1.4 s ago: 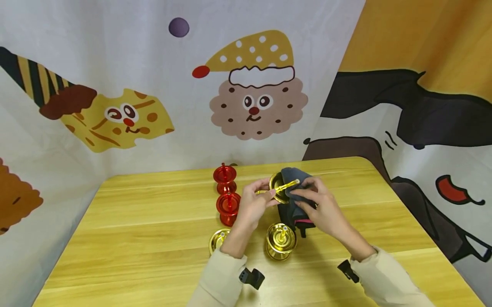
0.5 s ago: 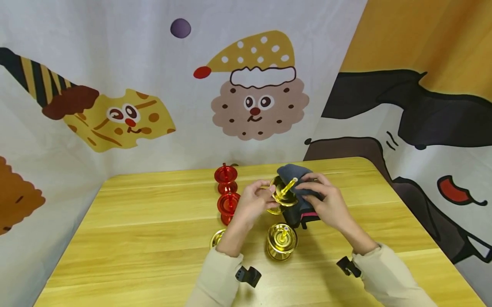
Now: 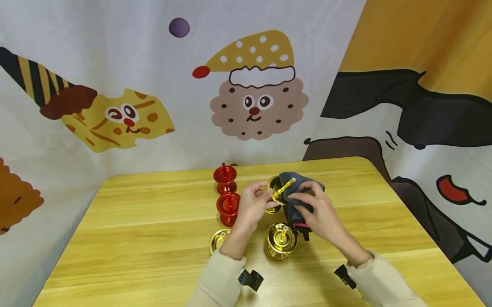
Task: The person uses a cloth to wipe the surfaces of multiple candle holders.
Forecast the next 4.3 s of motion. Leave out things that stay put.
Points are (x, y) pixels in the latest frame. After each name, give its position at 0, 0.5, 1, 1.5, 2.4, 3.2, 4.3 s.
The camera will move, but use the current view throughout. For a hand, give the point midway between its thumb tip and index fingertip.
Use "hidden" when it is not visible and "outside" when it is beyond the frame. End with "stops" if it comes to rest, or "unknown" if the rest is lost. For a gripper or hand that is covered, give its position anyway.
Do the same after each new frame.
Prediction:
gold candle holder: (277, 193) (281, 196) (278, 191) (278, 188) (276, 188) (283, 184) (282, 187)
left hand: (274, 188) (276, 192) (276, 191) (276, 190) (265, 178) (281, 185) (284, 193)
right hand: (295, 203) (299, 198) (296, 201) (293, 204) (307, 200) (308, 191) (299, 196)

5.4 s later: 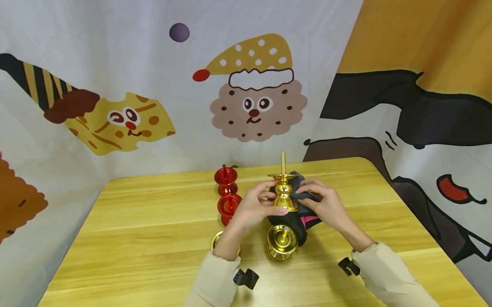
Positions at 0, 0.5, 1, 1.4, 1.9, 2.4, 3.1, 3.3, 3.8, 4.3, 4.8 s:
gold candle holder: (284, 189) (278, 190) (278, 187) (278, 188) (281, 190) (280, 187) (278, 189) (278, 190) (277, 191) (272, 184) (267, 176)
dark gray and pink cloth: (300, 207) (300, 207) (300, 193) (298, 198) (298, 200) (298, 194) (298, 193) (299, 193) (300, 194) (297, 195) (307, 196)
left hand: (284, 195) (280, 196) (280, 192) (279, 195) (282, 197) (279, 194) (278, 197) (278, 197) (271, 182) (271, 180) (264, 175)
right hand: (299, 197) (309, 197) (304, 192) (298, 202) (300, 202) (303, 200) (301, 202) (303, 202) (302, 203) (305, 202) (320, 199)

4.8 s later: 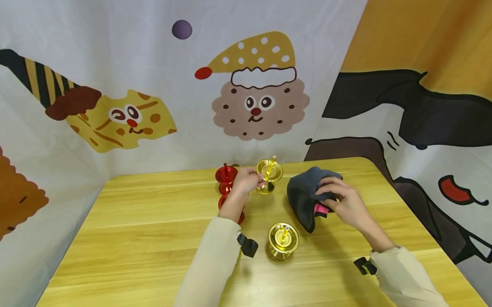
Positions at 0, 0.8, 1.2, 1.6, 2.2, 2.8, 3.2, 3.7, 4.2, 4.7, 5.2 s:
gold candle holder: (268, 175) (265, 186) (266, 185) (265, 186) (266, 185) (264, 174) stops
gold candle holder: (235, 246) (235, 246) (235, 246) (235, 246) (235, 246) (235, 246) (235, 246) (235, 246) (235, 246) (228, 245) (247, 207)
dark gray and pink cloth: (308, 195) (311, 200) (310, 201) (311, 201) (311, 202) (312, 202) (313, 201) (315, 203) (316, 203) (317, 203) (311, 184)
left hand: (266, 174) (262, 182) (263, 182) (261, 186) (261, 191) (266, 187) (264, 167) (227, 177) (222, 226) (223, 236) (237, 197)
right hand: (321, 199) (323, 204) (322, 204) (323, 205) (325, 204) (325, 204) (325, 204) (331, 204) (331, 206) (332, 204) (330, 184)

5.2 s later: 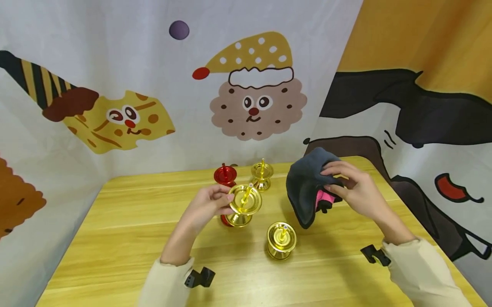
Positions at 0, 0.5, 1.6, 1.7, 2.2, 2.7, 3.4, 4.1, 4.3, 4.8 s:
gold candle holder: (244, 205) (261, 187) (257, 194) (257, 194) (259, 193) (260, 194) stops
dark gray and pink cloth: (309, 183) (283, 179) (273, 198) (273, 198) (274, 198) (276, 196) (277, 195) (273, 200) (275, 200) (277, 200)
left hand: (235, 197) (255, 184) (258, 191) (259, 192) (260, 195) (261, 194) (257, 190) (262, 190) stops
right hand: (327, 183) (291, 178) (268, 198) (269, 199) (270, 198) (278, 195) (278, 195) (270, 202) (272, 200) (282, 197)

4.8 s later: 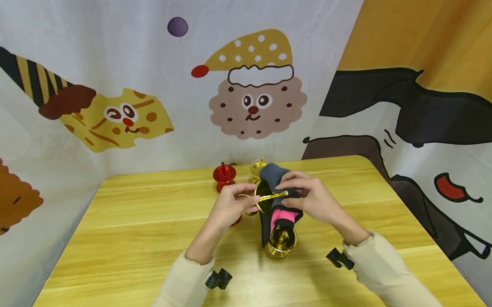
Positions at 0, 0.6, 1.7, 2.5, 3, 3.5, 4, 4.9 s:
gold candle holder: (261, 197) (255, 191) (257, 195) (254, 195) (252, 194) (252, 195) (255, 194) (254, 204)
dark gray and pink cloth: (277, 200) (274, 187) (271, 193) stops
left hand: (260, 193) (252, 187) (255, 190) (253, 190) (249, 190) (248, 190) (253, 194) (252, 195)
right hand: (281, 197) (275, 195) (277, 196) (275, 191) (270, 195) (270, 189) (274, 195) (272, 198)

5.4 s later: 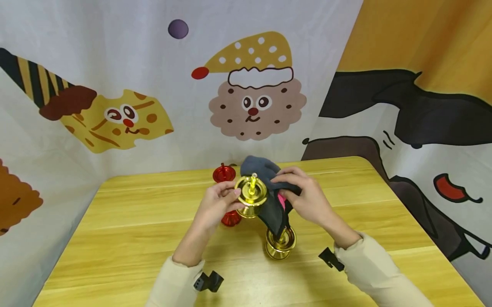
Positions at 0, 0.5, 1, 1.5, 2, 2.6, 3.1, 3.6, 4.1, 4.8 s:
gold candle holder: (251, 195) (247, 187) (254, 187) (257, 187) (257, 190) (252, 189) (256, 191) (254, 192) (257, 194) (252, 191)
dark gray and pink cloth: (271, 194) (270, 197) (271, 201) (274, 199) (274, 200) (272, 201) (272, 206) (273, 203) (273, 208) (271, 203)
left hand: (242, 189) (237, 178) (241, 178) (257, 198) (256, 198) (257, 201) (256, 203) (258, 205) (256, 204) (252, 201)
right hand: (277, 187) (279, 192) (276, 194) (278, 189) (278, 189) (270, 194) (273, 196) (268, 197) stops

